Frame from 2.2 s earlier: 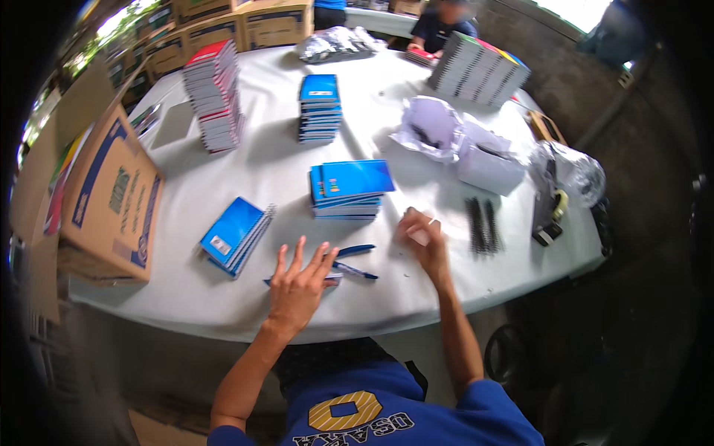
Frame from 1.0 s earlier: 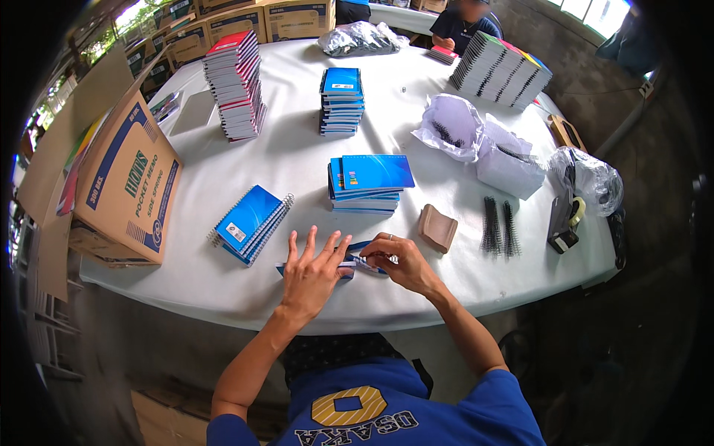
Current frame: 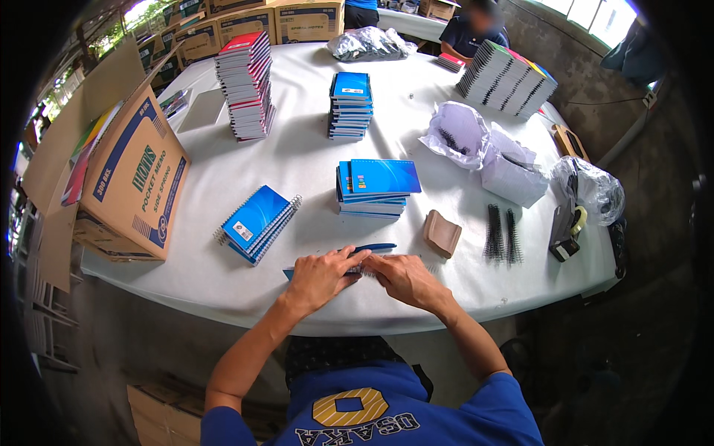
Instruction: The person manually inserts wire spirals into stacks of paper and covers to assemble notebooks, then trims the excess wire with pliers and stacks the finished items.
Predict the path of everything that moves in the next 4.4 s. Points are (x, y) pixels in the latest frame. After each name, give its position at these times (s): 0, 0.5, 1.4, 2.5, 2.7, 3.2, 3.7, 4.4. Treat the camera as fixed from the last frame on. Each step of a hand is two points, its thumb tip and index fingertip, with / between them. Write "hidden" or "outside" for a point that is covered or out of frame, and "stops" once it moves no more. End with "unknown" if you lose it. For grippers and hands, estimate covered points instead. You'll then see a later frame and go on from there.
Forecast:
blue pocket notebook: (321, 273) (326, 289) (323, 274) (335, 270) stops
black wire spiral: (385, 275) (380, 297) (374, 272) (363, 268) (354, 269) (346, 269) (341, 263) (330, 253)
brown curved pad: (442, 233) (407, 253) (366, 254) (353, 250) (350, 253) (335, 252) (338, 247) (440, 231)
left hand: (356, 276)/(367, 248) (353, 296)/(362, 255) (339, 281)/(334, 239) (330, 269)/(297, 219) (329, 271)/(298, 222) (323, 270)/(302, 222) (326, 269)/(307, 221) (305, 262)/(316, 237)
right hand: (371, 280)/(371, 270) (427, 269)/(403, 248) (393, 255)/(359, 250) (362, 248)/(342, 241) (365, 249)/(336, 244) (347, 253)/(329, 244) (346, 255)/(333, 241) (325, 258)/(324, 245)

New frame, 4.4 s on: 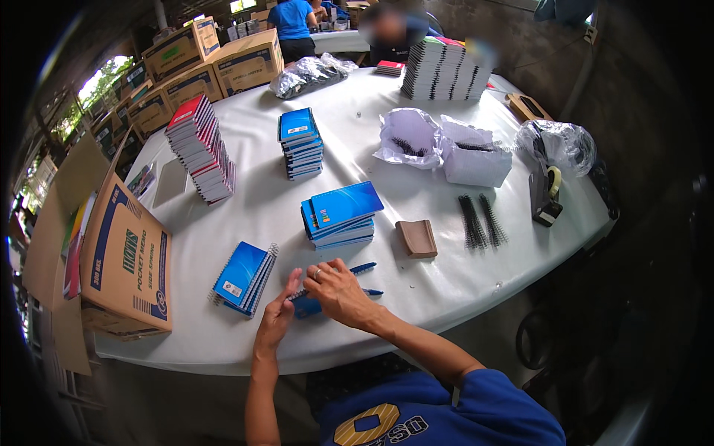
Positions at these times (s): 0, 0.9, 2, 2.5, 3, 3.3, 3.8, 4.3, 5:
blue pocket notebook: (312, 304) (300, 288) (241, 263) (230, 276) (239, 272) stops
blue pocket notebook: (346, 204) (346, 204) (346, 204) (346, 204) (351, 199) (322, 267) (310, 306) stops
black wire spiral: (307, 292) (314, 288) (244, 252) (217, 271) (220, 270) stops
left hand: (292, 304)/(299, 277) (318, 309)/(301, 283) (209, 280)/(216, 240) (230, 272)/(227, 256) (256, 252)/(238, 224) (301, 285)/(248, 241) (338, 308)/(310, 263) (335, 300)/(323, 268) (332, 305)/(334, 278)
right hand: (311, 295)/(307, 284) (354, 290)/(344, 270) (319, 294)/(316, 253) (256, 293)/(241, 287) (367, 188)/(377, 191) (348, 258)/(358, 255) (334, 307)/(333, 297) (462, 202)/(471, 196) (466, 194)/(467, 191)

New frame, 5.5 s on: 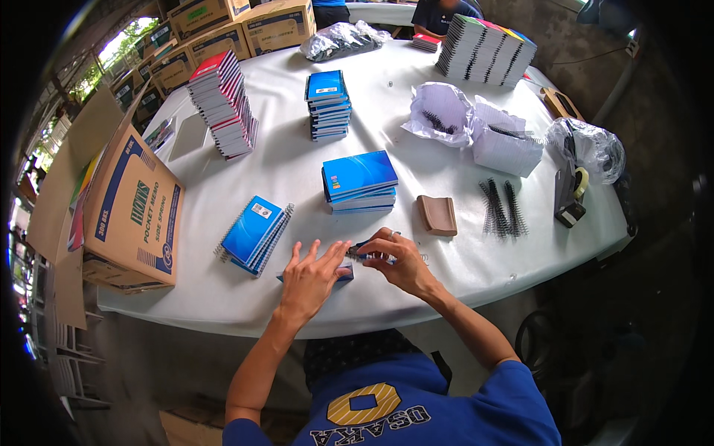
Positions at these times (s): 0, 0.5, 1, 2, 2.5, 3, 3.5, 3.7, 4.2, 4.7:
blue pocket notebook: (317, 274) (316, 273) (314, 284) (320, 286) (320, 287) (321, 285) (324, 281) (325, 283) (312, 259) (319, 248)
black wire spiral: (382, 259) (381, 255) (377, 289) (379, 286) (361, 290) (345, 283) (337, 279) (334, 275) (322, 261) (331, 247)
brown curved pad: (436, 215) (436, 215) (436, 215) (355, 268) (346, 269) (338, 263) (323, 266) (344, 258) (441, 216) (441, 216)
blue-handled pliers: (368, 252) (368, 252) (368, 252) (368, 252) (368, 252) (368, 252) (368, 252) (368, 252) (368, 252) (354, 284)
left hand: (344, 273)/(348, 241) (343, 271)/(348, 237) (347, 294)/(356, 271) (339, 290)/(334, 240) (332, 293)/(327, 239) (321, 286)/(289, 235) (321, 283)/(292, 235) (315, 282)/(292, 237) (325, 284)/(313, 249) (334, 276)/(318, 246)
right hand: (367, 263)/(362, 252) (364, 265)/(362, 254) (390, 274)/(377, 255) (376, 280)/(359, 267) (363, 276)/(350, 265) (361, 257)/(342, 261) (335, 266)/(330, 261) (359, 261)/(351, 253) (378, 258)/(372, 233) (356, 297)/(342, 278)

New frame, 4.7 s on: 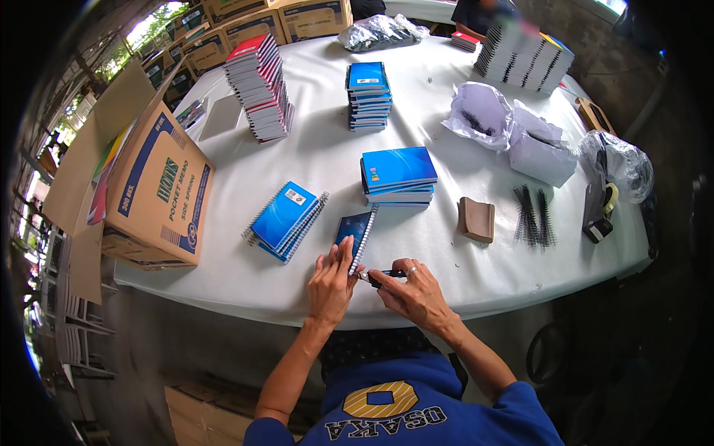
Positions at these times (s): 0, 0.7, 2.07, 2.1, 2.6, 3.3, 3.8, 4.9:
blue pocket notebook: (353, 240) (285, 211) stops
blue pocket notebook: (399, 166) (399, 166) (352, 265) (354, 265) (357, 266) (356, 264) (355, 265) (361, 276)
black wire spiral: (364, 240) (301, 219) stops
black wire spiral: hidden hidden hidden hidden (523, 212) (420, 256) (423, 264) (416, 277)
brown curved pad: (476, 220) (476, 220) (476, 220) (476, 220) (476, 220) (476, 220) (476, 220) (399, 259)
blue-handled pliers: (387, 279) (407, 250) (420, 249) stops
left hand: (363, 268)/(350, 237) (290, 262)/(292, 219) (379, 264)/(382, 231) (378, 264)/(384, 232) (382, 264)/(378, 232) (382, 263)/(386, 231) (390, 271)/(397, 239) (376, 283)/(374, 232)
right hand: (384, 292)/(373, 272) (414, 250)/(411, 234) (439, 227)/(442, 221) (458, 214)/(459, 208) (524, 181)/(529, 181) (406, 263)/(404, 260) (398, 263)/(400, 249) (410, 269)/(398, 255)

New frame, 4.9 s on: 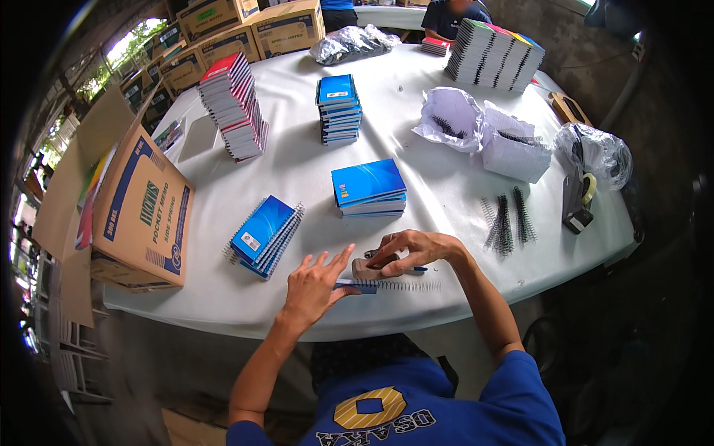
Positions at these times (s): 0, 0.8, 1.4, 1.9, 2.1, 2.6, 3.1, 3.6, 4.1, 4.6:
blue pocket notebook: (340, 288) (339, 284) (341, 286) (343, 279) (336, 280) (335, 285) (331, 276) (339, 256) (337, 247) (267, 215)
black wire spiral: (395, 285) (368, 280) (351, 282) (345, 274) (335, 273) (330, 275) (322, 274) (348, 265) (342, 246) (276, 207)
brown curved pad: (375, 269) (359, 270) (346, 263) (450, 215) (442, 204) stops
blue-handled pliers: (393, 260) (393, 260) (393, 260) (393, 260) (393, 260) (393, 260) (393, 260) (396, 255) (362, 286) (386, 253)
left hand: (356, 294)/(350, 244) (336, 286)/(293, 229) (335, 284)/(304, 236) (326, 292)/(337, 259) (318, 292)/(336, 265) (317, 287)/(332, 263) (324, 285)/(334, 260) (345, 281)/(336, 248) (339, 271)/(328, 241) (267, 237)/(259, 203)
right hand: (387, 278)/(376, 265) (376, 269)/(354, 265) (350, 265)/(345, 262) (442, 232)/(444, 211) (354, 284)/(350, 264) (345, 279)/(343, 269) (334, 278)/(329, 269) (397, 266)/(391, 244) (359, 298)/(349, 277) (387, 264)/(381, 240)

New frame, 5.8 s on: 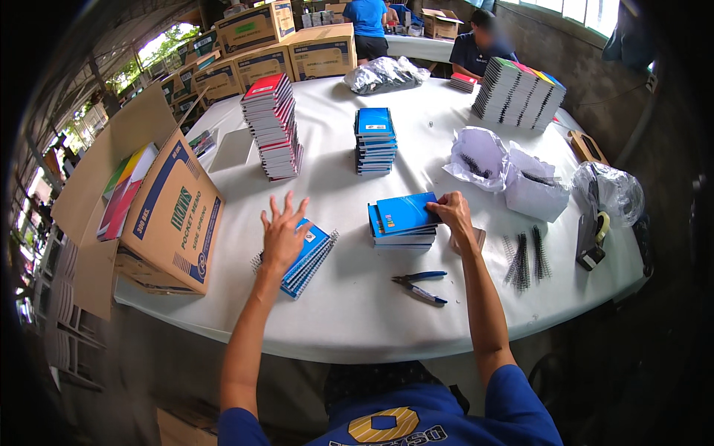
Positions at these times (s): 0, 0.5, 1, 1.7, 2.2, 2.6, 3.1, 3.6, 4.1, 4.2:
blue pocket notebook: (408, 212) (365, 310) (370, 305) (371, 305) (368, 304) (367, 302) (362, 305) (373, 319) (374, 313) (373, 313)
black wire spiral: hidden hidden hidden (513, 266) (431, 293) (427, 302) (422, 310) (425, 328) (422, 310) (419, 305)
brown curved pad: (472, 240) (472, 240) (472, 240) (472, 240) (472, 240) (472, 240) (472, 240) (439, 280) (415, 300) (416, 290)
left hand: (310, 226)/(304, 200) (350, 310)/(313, 270) (385, 306)/(395, 276) (386, 305)/(389, 270) (387, 305)/(389, 274) (387, 306)/(392, 274) (387, 314)/(397, 290) (380, 325)/(387, 281) (380, 318)/(384, 286) (380, 318)/(384, 289)
right hand: (428, 201)/(440, 206) (386, 309)/(398, 305) (494, 243)/(493, 238) (511, 239)/(511, 244) (409, 295)/(404, 288) (409, 301)/(402, 297) (417, 303)/(409, 299) (454, 287)/(431, 279) (423, 303)/(401, 293) (426, 296)/(405, 283)

